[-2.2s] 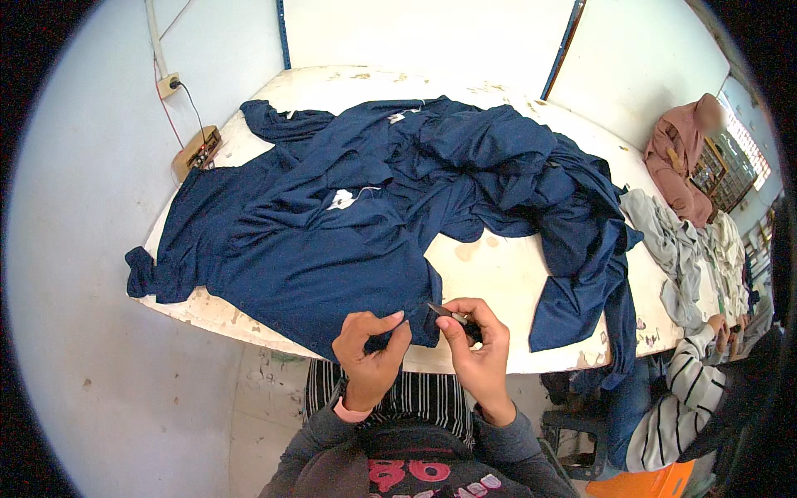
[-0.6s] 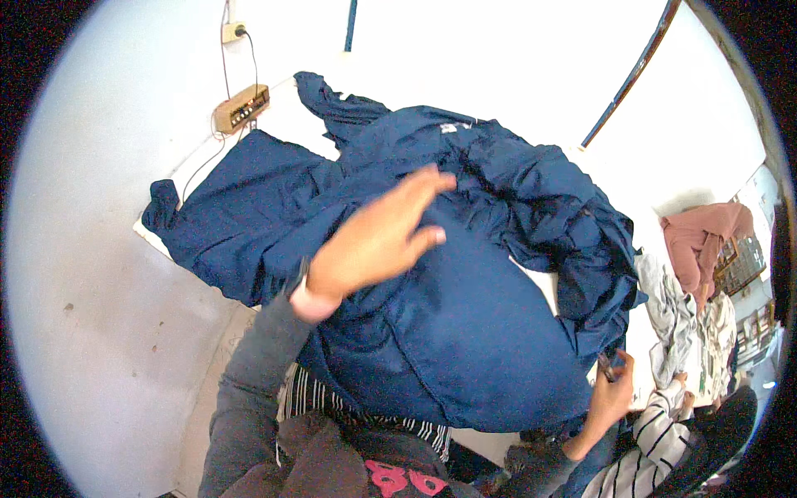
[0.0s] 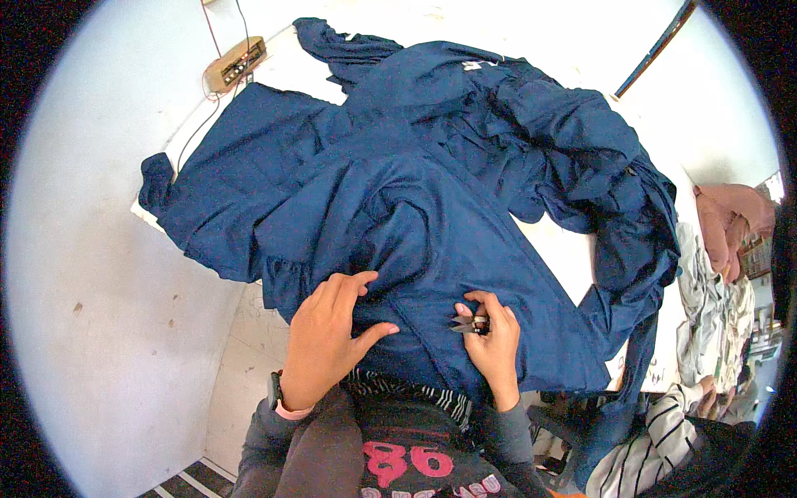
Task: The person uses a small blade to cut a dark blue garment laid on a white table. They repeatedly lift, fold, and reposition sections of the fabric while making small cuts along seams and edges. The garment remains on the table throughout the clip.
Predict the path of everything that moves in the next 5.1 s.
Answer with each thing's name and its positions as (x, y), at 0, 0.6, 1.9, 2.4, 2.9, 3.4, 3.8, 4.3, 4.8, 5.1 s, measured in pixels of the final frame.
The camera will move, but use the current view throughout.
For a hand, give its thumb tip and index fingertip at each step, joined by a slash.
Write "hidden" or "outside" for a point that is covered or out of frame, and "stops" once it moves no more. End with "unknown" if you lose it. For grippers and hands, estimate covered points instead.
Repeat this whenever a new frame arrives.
dark blue garment: (398, 255) (402, 244) (398, 225) (388, 253) (467, 271) (442, 271) (426, 278) (427, 283) (429, 283) (434, 281)
small black thread snips: (471, 325) (469, 323) (426, 279) (541, 276) (581, 259) (607, 248) (500, 285) (504, 288) stops
left hand: (392, 327)/(372, 274) (412, 278)/(399, 277) (407, 265)/(395, 260) (332, 263)/(295, 210) (140, 176)/(157, 157) (275, 181)/(276, 153) (360, 281)/(337, 204) (364, 293)/(334, 207) (373, 289)/(352, 217) (377, 248)/(373, 235)
right hand: (459, 313)/(468, 301) (456, 309)/(466, 301) (424, 286)/(438, 279) (537, 264)/(532, 249) unknown

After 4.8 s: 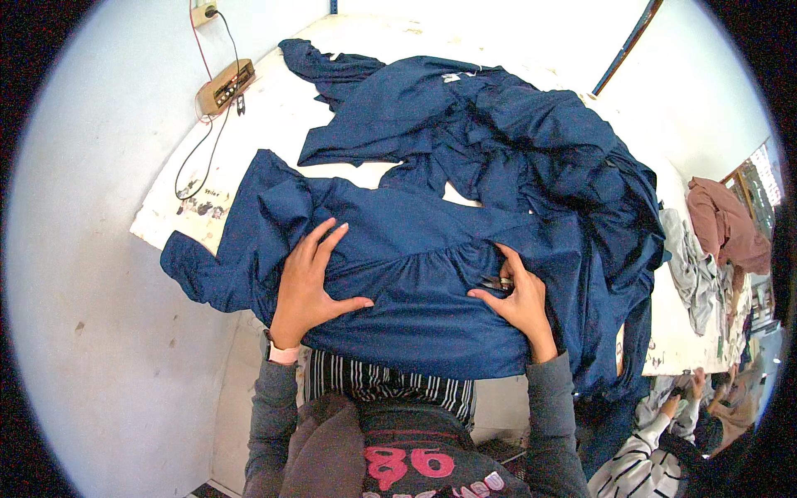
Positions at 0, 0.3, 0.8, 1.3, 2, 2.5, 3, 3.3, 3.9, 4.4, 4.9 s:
dark blue garment: (423, 286) (428, 284) (409, 291) (390, 294) (432, 287) (432, 285) (397, 309) (425, 274) (398, 293) (407, 273) (416, 253)
small black thread snips: (493, 284) (498, 283) (471, 283) (409, 271) (554, 253) (488, 268) (419, 282) (342, 297) (438, 270) (455, 300) (418, 296)
left hand: (371, 294)/(346, 227) (371, 256)/(367, 243) (366, 251)/(363, 227) (361, 257)/(363, 231) (338, 243)/(333, 226) (348, 249)/(341, 231) (260, 209)/(313, 202) (307, 305)/(296, 290) (356, 302)/(323, 295) (375, 307)/(342, 294) (375, 301)/(341, 290)
right hand: (469, 294)/(498, 244) (471, 292)/(500, 240) (455, 296)/(468, 268) (405, 283)/(416, 265) (528, 233)/(538, 222) (477, 214)/(479, 217) (380, 284)/(377, 271) (353, 297)/(333, 281) (410, 264)/(410, 238) (410, 290)/(414, 276) (407, 306)/(413, 285)

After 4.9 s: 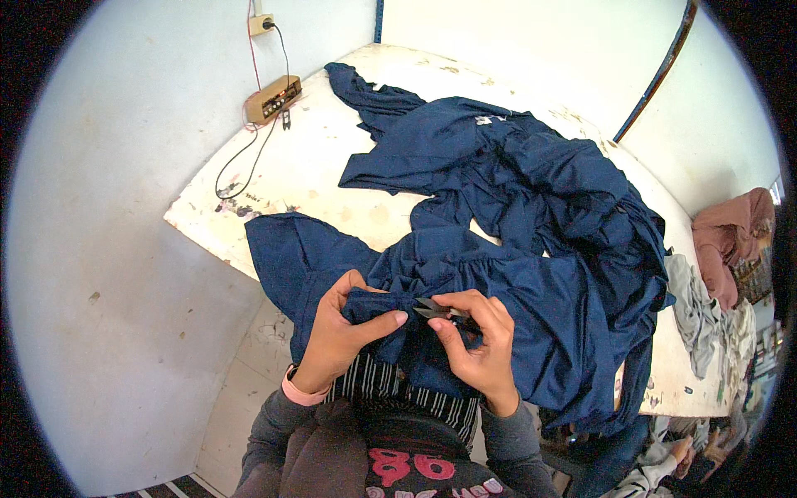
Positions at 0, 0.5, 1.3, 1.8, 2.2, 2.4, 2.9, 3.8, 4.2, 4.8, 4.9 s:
dark blue garment: (442, 276) (445, 279) (435, 291) (436, 294) (436, 293) (439, 293) (442, 294) (423, 312) (430, 319) (444, 320) (447, 320)
small black thread snips: (442, 312) (436, 316) (466, 321) (457, 341) (473, 329) (461, 324) (457, 320) (468, 312) (442, 285) (474, 326) (487, 330)
left hand: (404, 314)/(375, 300) (404, 315)/(378, 302) (380, 317)/(355, 304) (389, 323)/(364, 306) (392, 333)/(399, 340) (392, 334)/(393, 348) (397, 336)/(405, 343) (329, 291)/(317, 284) (348, 295)/(336, 286) (384, 341)/(371, 316) (393, 342)/(382, 313)
right hand: (431, 321)/(439, 302) (429, 320)/(434, 308) (450, 316)/(452, 300) (434, 335)/(448, 306) (443, 333)/(456, 314) (449, 333)/(461, 312) (452, 325)/(459, 313) (451, 316)/(465, 280) (439, 274)/(434, 232) (475, 308)/(478, 304) (482, 313)/(491, 311)

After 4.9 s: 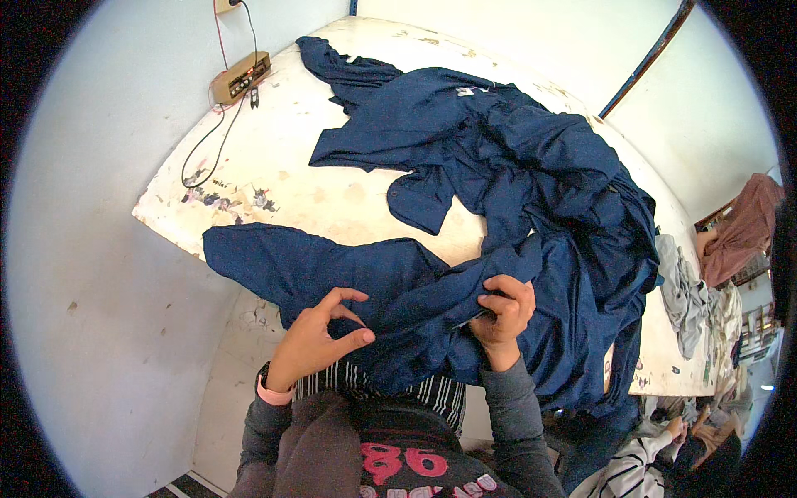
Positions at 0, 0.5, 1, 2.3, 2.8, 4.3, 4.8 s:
dark blue garment: (430, 305) (428, 310) (413, 313) (400, 317) (409, 315) (468, 303) (467, 335)
small black thread snips: (473, 317) (492, 318) (485, 305) (431, 336) (416, 364) (665, 256) (620, 328)
left hand: (373, 333)/(360, 300) (346, 316)/(321, 264) (349, 315)/(324, 250) (348, 311)/(331, 295) (335, 309)/(335, 306) (210, 259)/(208, 254) (220, 288)/(226, 280)
right hand: (467, 299)/(478, 297) (477, 301)/(491, 304) (438, 308)/(439, 269) (429, 313)/(430, 310) (430, 332)/(433, 342) (656, 244)/(659, 245) (612, 330)/(616, 307)

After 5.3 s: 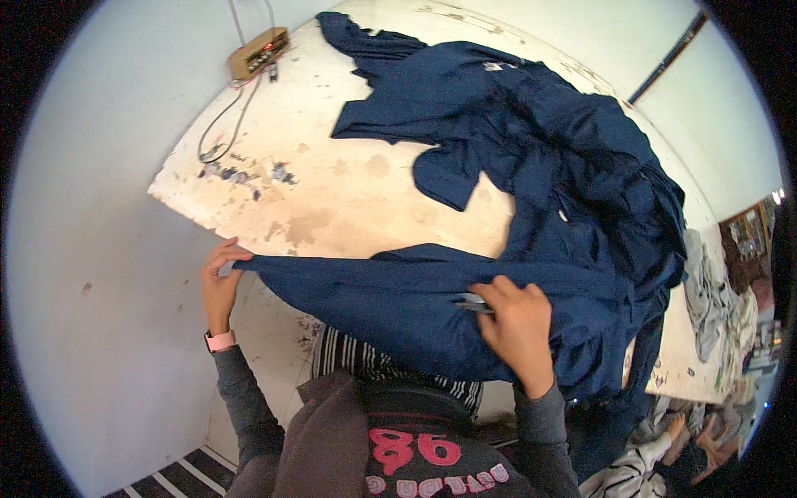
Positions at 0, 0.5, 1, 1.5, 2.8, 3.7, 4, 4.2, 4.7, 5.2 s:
dark blue garment: (448, 311) (455, 297) (538, 299) (544, 301) (545, 308) (545, 301) (545, 299) (514, 298) (504, 323) (447, 166)
small black thread snips: (473, 303) (548, 229) (451, 304) (466, 321) (470, 315) (476, 322) (475, 322) (538, 319) (567, 117) outside
left hand: (241, 269)/(245, 257) (307, 282)/(295, 243) (405, 309)/(384, 260) (394, 319)/(435, 311) (407, 332)/(446, 323) (406, 339)/(447, 338) (403, 334)/(447, 332) (361, 302)/(372, 270) (241, 294)/(225, 270) (219, 238)/(206, 218)
right hand: (488, 308)/(483, 284) (542, 233)/(551, 222) (412, 310)/(412, 285) (427, 320)/(428, 302) (445, 323)/(428, 317) (460, 336)/(451, 332) (457, 334)/(445, 326) (500, 304)/(495, 290) (662, 296)/(670, 290) outside

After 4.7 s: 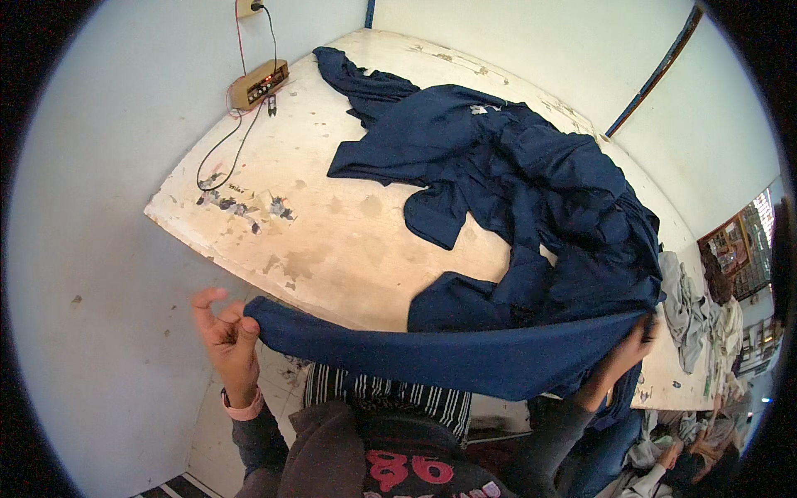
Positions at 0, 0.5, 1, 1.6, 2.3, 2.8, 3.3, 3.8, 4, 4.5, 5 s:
dark blue garment: (492, 349) (438, 207) (434, 236) (474, 241) (461, 248) (465, 258) (482, 255) (488, 257) (488, 259) (491, 275) (478, 272)
small black thread snips: (548, 162) (534, 32) (612, 131) (658, 240) hidden hidden (328, 281) (345, 247) (357, 229) (359, 322) (367, 323)
left hand: (246, 319)/(230, 296) (220, 265)/(207, 244) (301, 284)/(286, 250) (220, 175)/(215, 176) (254, 214)/(246, 190) (267, 229)/(265, 200) (354, 369)/(373, 353) (284, 285)/(294, 268) (299, 317)/(330, 303) (317, 295)/(311, 265) (338, 316)/(341, 296)
right hand: (640, 316)/(648, 310) (492, 42)/(519, 17) (499, 347)/(512, 287) (646, 231)/(652, 229) (588, 305)/(615, 277) (426, 349)/(394, 321) (310, 297)/(298, 269) (329, 194)/(335, 171) (331, 219)/(330, 206) (345, 332)/(327, 299) (354, 310)/(357, 282)

